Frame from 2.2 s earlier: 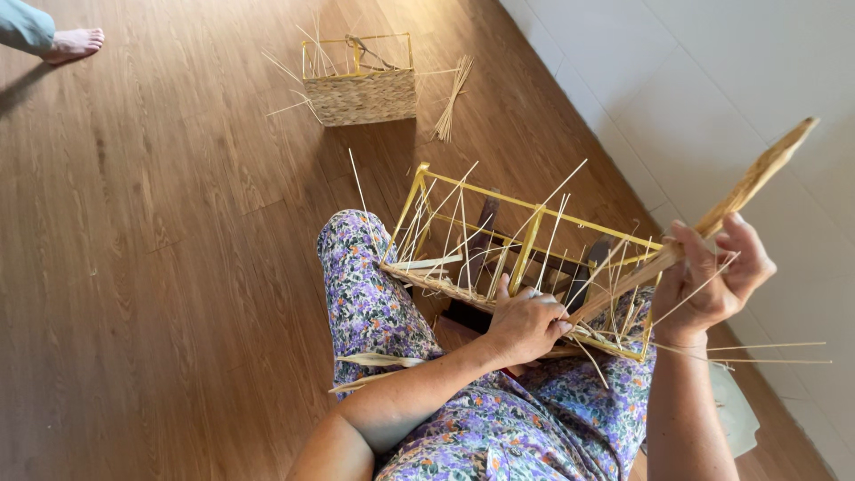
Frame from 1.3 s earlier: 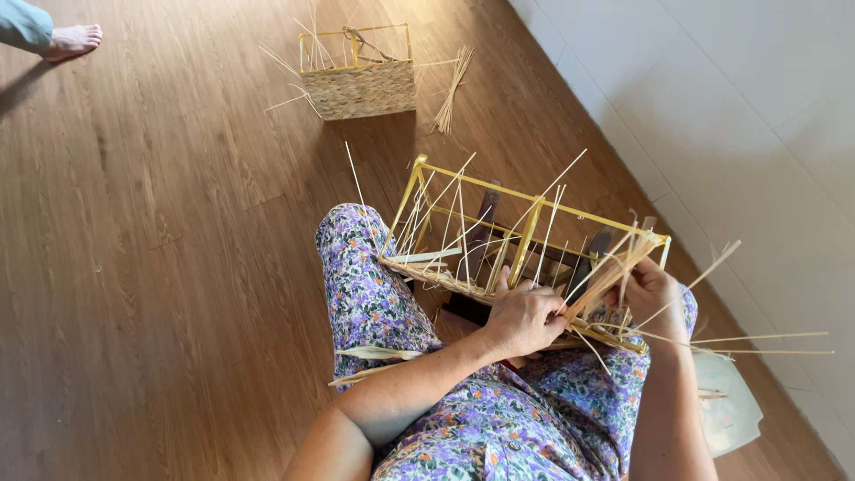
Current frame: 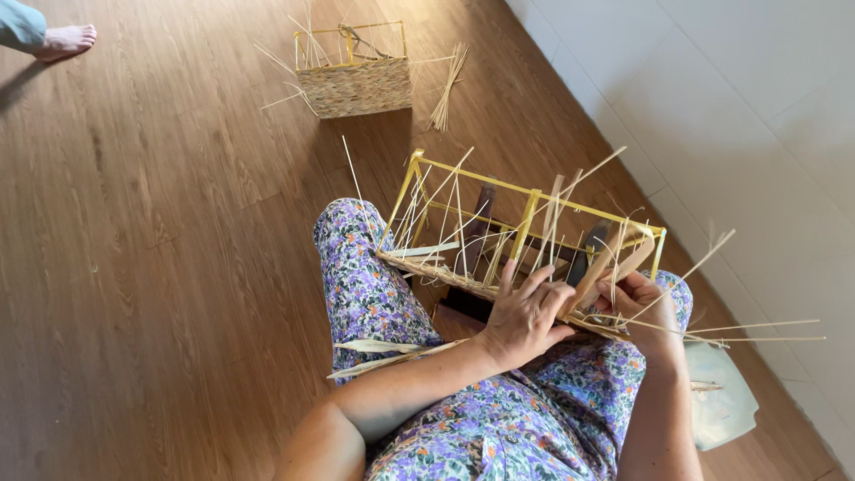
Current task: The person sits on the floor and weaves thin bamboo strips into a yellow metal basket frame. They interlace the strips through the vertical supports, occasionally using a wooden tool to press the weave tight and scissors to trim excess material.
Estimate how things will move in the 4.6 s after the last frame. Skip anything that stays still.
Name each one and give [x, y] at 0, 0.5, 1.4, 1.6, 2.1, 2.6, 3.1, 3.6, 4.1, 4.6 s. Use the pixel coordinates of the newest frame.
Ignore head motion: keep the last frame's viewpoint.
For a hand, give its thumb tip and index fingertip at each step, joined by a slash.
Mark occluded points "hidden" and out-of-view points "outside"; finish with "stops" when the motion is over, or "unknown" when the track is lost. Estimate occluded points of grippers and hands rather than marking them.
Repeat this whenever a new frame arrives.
yellow metal basket frame: [524, 249] [519, 247] [521, 247] [521, 246] [506, 251] [502, 255] [502, 254] [503, 254] [504, 250] [518, 247]
wide flat tan weaving strip: [625, 262] [633, 258] [628, 257] [624, 257] [604, 277] [596, 271] [598, 271] [589, 267] [591, 258] [606, 255]
left hand: [573, 337]/[569, 288] [569, 325]/[559, 310] [571, 329]/[559, 317] [568, 327]/[558, 313] [560, 339]/[553, 327] [553, 342]/[548, 321] [554, 342]/[549, 321] [554, 341]/[554, 311] [551, 339]/[553, 311] [560, 322]/[554, 315]
right hand: [601, 278]/[595, 274] [606, 276]/[598, 276] [605, 279]/[598, 276] [602, 282]/[597, 279] [595, 298]/[593, 297] [594, 283]/[587, 277] [600, 287]/[592, 287] [588, 293]/[586, 292] [573, 309]/[578, 301] [577, 303]/[575, 298]

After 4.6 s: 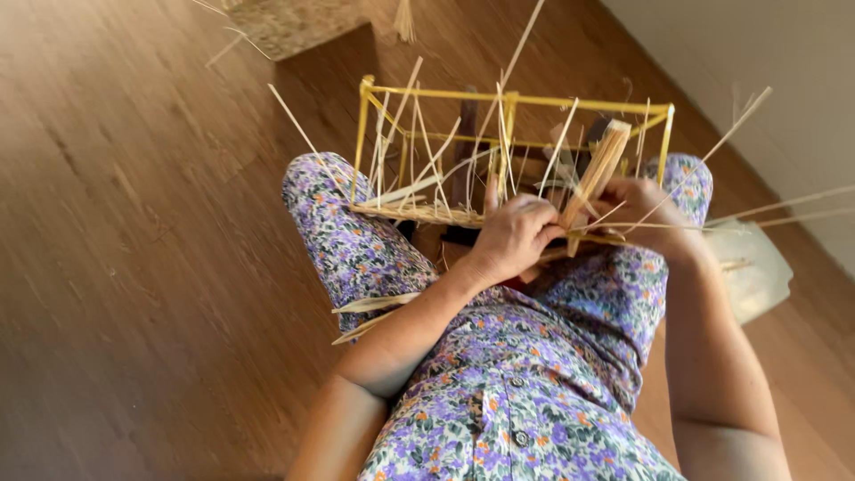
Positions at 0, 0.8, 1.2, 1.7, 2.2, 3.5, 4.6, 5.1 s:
yellow metal basket frame: [508, 160] [504, 155] [504, 163] [495, 171] [497, 169] [510, 154] [502, 160] [492, 170]
wide flat tan weaving strip: [608, 147] [594, 135] [571, 228] [634, 365] [614, 329] [598, 108] [632, 147] [616, 160]
left hand: [565, 232]/[558, 226] [563, 213]/[552, 213] [570, 222]/[561, 213] [563, 229]/[552, 211] [569, 229]/[566, 215] [579, 214]/[566, 214] [579, 244]/[573, 222] [569, 258]/[564, 236]
right hand: [581, 208]/[579, 202] [570, 225]/[555, 225] [571, 302]/[566, 314] [737, 404]/[687, 399] [605, 291]/[594, 298] [616, 233]/[605, 195] [653, 106]/[650, 100] unknown

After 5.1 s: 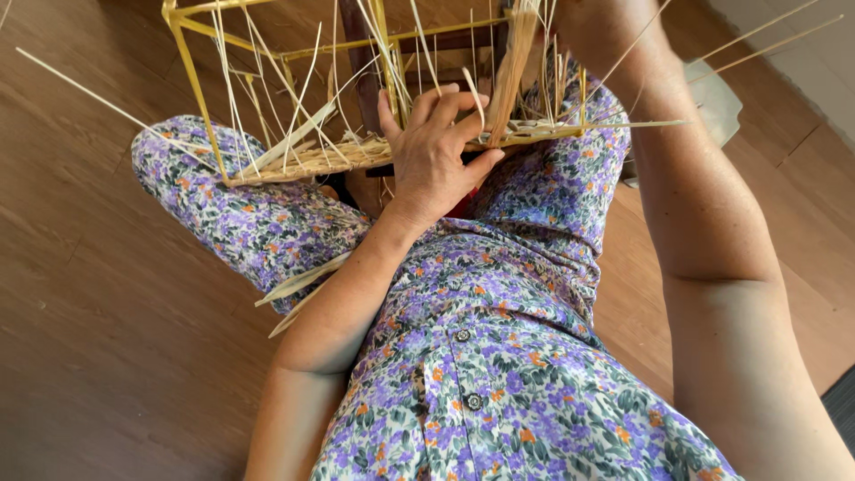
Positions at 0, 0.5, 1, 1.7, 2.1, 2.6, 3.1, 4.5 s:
yellow metal basket frame: [385, 75] [385, 75] [386, 76] [402, 65] [402, 52] [401, 49] [399, 49] [392, 49]
wide flat tan weaving strip: [525, 21] [513, 40] [488, 40] [534, 20] [503, 4] [573, 214] [524, 206] [420, 24]
left hand: [500, 157]/[487, 134] [497, 144]/[484, 137] [488, 151]/[477, 128] [501, 125]/[489, 129] [498, 109]/[482, 111] [504, 112]/[483, 121] [499, 108]/[478, 116] [500, 115]/[491, 101]

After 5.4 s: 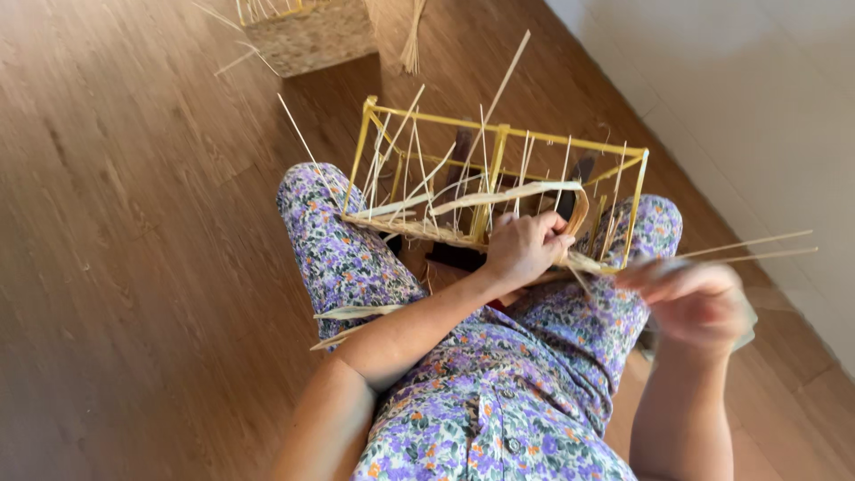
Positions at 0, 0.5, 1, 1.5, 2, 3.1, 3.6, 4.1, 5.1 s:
yellow metal basket frame: [494, 187] [491, 191] [484, 197] [481, 199] [482, 195] [488, 199] [489, 198] [492, 199] [502, 185]
wide flat tan weaving strip: [541, 190] [556, 188] [610, 219] [594, 217] [573, 208] [613, 382] [566, 340] [572, 369] [629, 169]
left hand: [575, 237]/[566, 236] [575, 251]/[568, 247] [564, 280]/[556, 273] [566, 285]/[558, 274] [551, 283]/[552, 259] [570, 271]/[554, 272] [573, 269]/[564, 266] [578, 264]/[573, 270] [587, 243]/[572, 244]
right hand: [715, 310]/[670, 292] [596, 214]/[583, 203] [652, 185]/[638, 201] [617, 191]/[604, 214] [578, 213]/[573, 220] outside [576, 310]/[567, 313] [572, 364]/[555, 368] [603, 301]/[597, 310]

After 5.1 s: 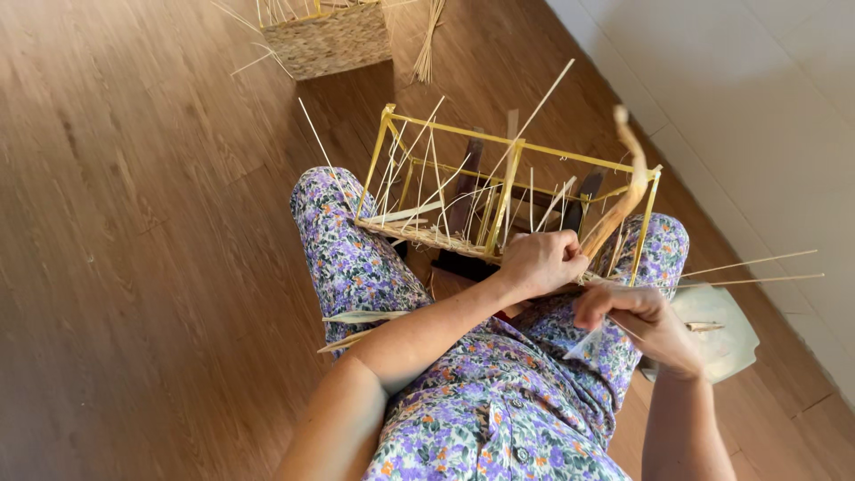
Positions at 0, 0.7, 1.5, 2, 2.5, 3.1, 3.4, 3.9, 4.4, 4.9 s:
yellow metal basket frame: [508, 198] [507, 199] [487, 210] [489, 208] [493, 206] [491, 205] [489, 207] [488, 209] [490, 207] [496, 214]
wide flat tan weaving strip: [633, 187] [658, 182] [603, 239] [600, 236] [595, 237] [587, 241] [599, 241] [591, 358] [545, 316] [620, 380]
left hand: [590, 258]/[575, 259] [590, 281]/[582, 263] [567, 297]/[561, 277] [564, 292]/[561, 273] [563, 292]/[563, 275] [569, 293]/[562, 279] [575, 291]/[557, 284] [576, 291]/[556, 286] [581, 289]/[555, 285] [589, 286]/[565, 283]
right hand: [604, 316]/[598, 325] [635, 182]/[635, 174] [587, 233]/[588, 236] [588, 237]/[584, 238] [587, 249]/[583, 238] [580, 270]/[588, 258] [639, 287]/[629, 294] [637, 433]/[610, 453] [568, 309]/[551, 314] [615, 338]/[600, 358]

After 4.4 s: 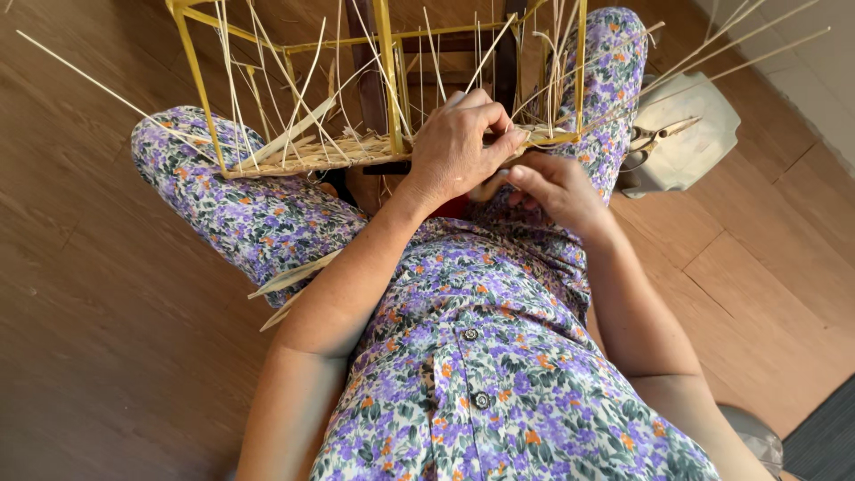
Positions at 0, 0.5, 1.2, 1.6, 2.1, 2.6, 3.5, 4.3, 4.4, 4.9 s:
yellow metal basket frame: [387, 72] [398, 80] [404, 56] [408, 49] [403, 49] [399, 61] [382, 85] [385, 80] stops
wide flat tan weaving strip: [497, 180] [587, 225] [498, 200] outside outside [595, 46] [554, 72] [534, 78] [537, 79] [576, 208]
left hand: [526, 137]/[497, 142] [533, 130]/[507, 136] [531, 135]/[538, 124] [549, 97]/[534, 89] [550, 100]/[543, 86] [547, 146]/[535, 134] [529, 157]/[513, 128] [528, 134]/[514, 130] [527, 133]/[514, 129] [535, 133]/[522, 108]
right hand: [519, 164]/[504, 174] [574, 181]/[562, 209] [573, 133]/[569, 106] [566, 138]/[561, 127] [564, 35]/[550, 19] [603, 22]/[595, 25] [560, 62]/[551, 73] [558, 151]/[554, 151] [534, 154]/[524, 160] [628, 287]/[617, 295]

